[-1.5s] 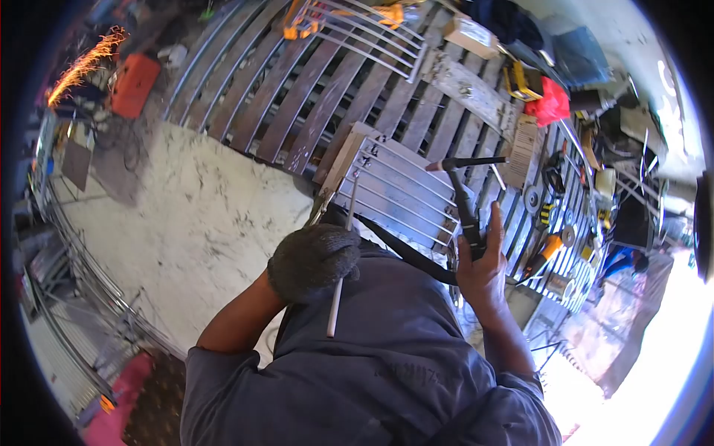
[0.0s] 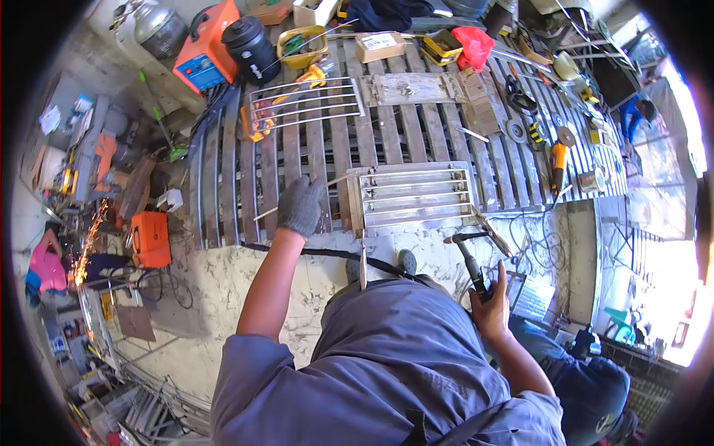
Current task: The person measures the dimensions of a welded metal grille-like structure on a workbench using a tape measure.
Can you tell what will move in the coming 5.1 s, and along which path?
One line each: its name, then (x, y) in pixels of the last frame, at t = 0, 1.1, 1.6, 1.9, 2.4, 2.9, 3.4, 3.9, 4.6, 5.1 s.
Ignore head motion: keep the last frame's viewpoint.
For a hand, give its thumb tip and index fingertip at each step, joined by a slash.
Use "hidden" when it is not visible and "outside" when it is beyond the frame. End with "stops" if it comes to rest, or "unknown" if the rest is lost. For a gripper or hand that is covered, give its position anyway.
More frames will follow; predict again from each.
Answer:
thin metal filler rod: (303, 196) (340, 156) (327, 157) stops
black welding torch: (471, 265) (466, 329) (466, 319) (483, 311) (346, 359) (325, 388) (473, 391) (483, 395) (381, 417) (331, 404)
left hand: (312, 194)/(318, 186) (330, 163)/(325, 150) (319, 251)/(312, 237) (406, 333)/(405, 316) (369, 365)/(371, 362) (363, 395)/(359, 394) (453, 416)/(464, 389) (453, 419)/(470, 391) (375, 437)/(383, 420) (335, 428)/(335, 416)
right hand: (473, 294)/(505, 262) (454, 352)/(498, 337) (462, 341)/(499, 321) (474, 335)/(515, 315) outside outside (450, 411)/(450, 395) (464, 394)/(455, 396) (363, 437)/(366, 427) outside/(352, 432)

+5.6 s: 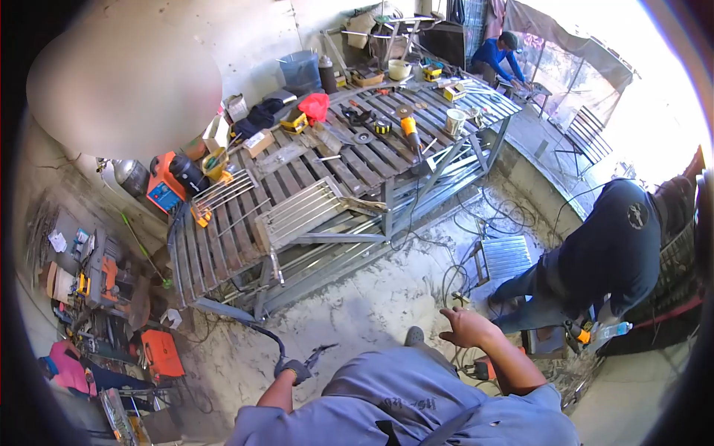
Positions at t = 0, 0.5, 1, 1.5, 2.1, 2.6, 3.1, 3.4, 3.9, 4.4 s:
black welding torch: (309, 362) (337, 349) (363, 302) (384, 286) (382, 278) (381, 272) (394, 291) (383, 283) (376, 289) (360, 333)
left hand: (305, 379)/(304, 374) (331, 360)/(328, 361) (360, 311)/(358, 315) (389, 291)/(386, 298) (391, 276)/(390, 286) (379, 273)/(370, 279) (399, 293)/(381, 295) (390, 280)/(387, 292) (387, 292)/(386, 302) (370, 335)/(377, 340)
right hand: (441, 338)/(444, 312) (470, 232)/(464, 213) (440, 141)/(430, 130) (406, 98)/(402, 93) (367, 77)/(374, 70) (361, 78)/(371, 72) (362, 83)/(371, 70) (370, 105)/(357, 99) (386, 113)/(374, 108) (378, 163)/(362, 157)

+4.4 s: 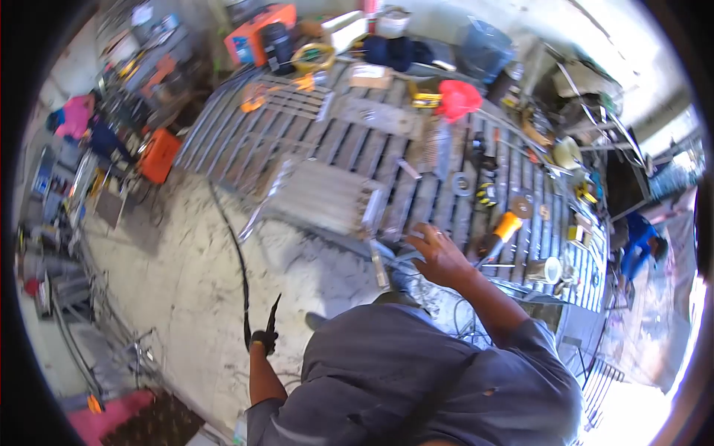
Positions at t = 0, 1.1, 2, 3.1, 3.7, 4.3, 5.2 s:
black welding torch: (271, 323) (380, 215) (311, 279) (301, 297) (290, 299) (291, 293) (300, 291)
left hand: (276, 332)/(275, 341) (237, 246)/(236, 230) unknown
right hand: (417, 260)/(409, 239) (354, 226)/(359, 217) (282, 278)/(292, 280) (272, 294)/(284, 293) (261, 296)/(275, 296) (261, 293)/(277, 294) (270, 294)/(285, 293)

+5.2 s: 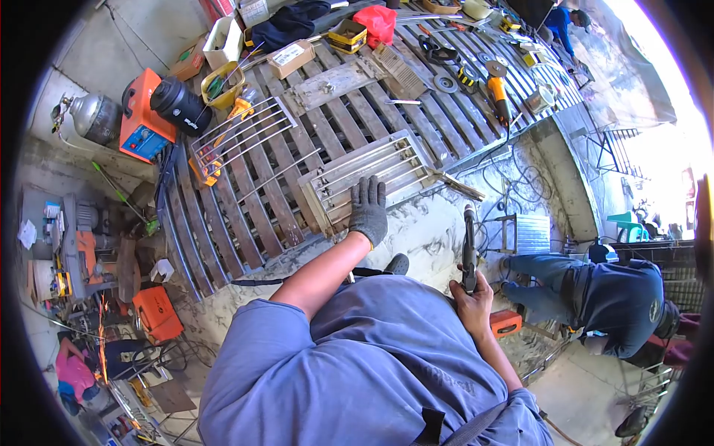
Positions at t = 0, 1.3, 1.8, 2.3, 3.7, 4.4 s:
black welding torch: (470, 254) (482, 276) (467, 250) (452, 234) (454, 126) hidden
left hand: (386, 210)/(379, 182) (399, 172)/(380, 145) (392, 208)/(378, 174) (394, 223)/(379, 187) (418, 234)/(400, 214) (409, 288)/(399, 275)
right hand: (452, 283)/(458, 269) (463, 295)/(470, 285) (453, 279)/(459, 269) (444, 259)/(449, 250) (441, 133)/(448, 138) (457, 75)/(462, 69)

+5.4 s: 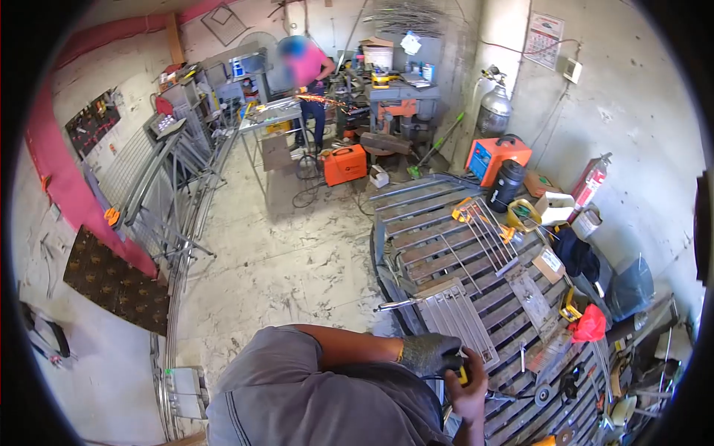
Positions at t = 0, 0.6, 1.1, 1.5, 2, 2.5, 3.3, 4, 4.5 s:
yellow and black tape measure: (460, 374) (460, 409) outside outside (462, 431) (460, 406) (403, 359) (398, 361) (387, 348)
welded five-bar metal grille: (489, 236) (489, 236) (489, 236) (485, 237) (432, 205) (334, 199) (270, 175) (254, 181) (268, 190)
left hand: (455, 364)/(455, 355) (485, 320)/(480, 322) (495, 240)/(502, 234) (490, 241)/(500, 235) (436, 223)/(444, 191) (331, 209)/(353, 184) (256, 163)/(286, 160) (243, 166)/(269, 163) (253, 159)/(275, 158)
right hand: (447, 375)/(464, 351) (459, 398)/(470, 384) (453, 414)/(447, 424) (448, 419)/(440, 427) (482, 403)/(472, 409) (453, 373)/(445, 383) (331, 297)/(336, 303) (319, 306)/(325, 312) (309, 310)/(315, 322)

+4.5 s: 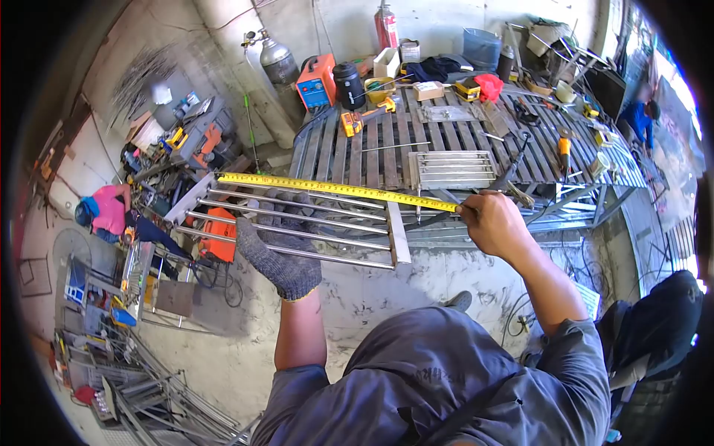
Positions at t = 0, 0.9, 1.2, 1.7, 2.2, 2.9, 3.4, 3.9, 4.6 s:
yellow and black tape measure: (466, 211) (464, 210) (466, 210) (482, 230) (476, 231) (471, 227) (469, 221) (464, 218) (464, 217)
left hand: (240, 221)/(259, 191) (230, 225)/(264, 193) (228, 226)/(264, 193) (263, 220)/(284, 199) (286, 216)/(297, 206) (273, 223)/(289, 203) (260, 219)/(292, 200) stops
right hand: (463, 211)/(470, 214) (462, 211)/(469, 217) (464, 211)/(470, 215) (477, 231)/(483, 232) (471, 231)/(475, 230) (467, 229)/(471, 227) (467, 224)/(475, 225) (467, 220)/(471, 224) (464, 218)/(470, 222)

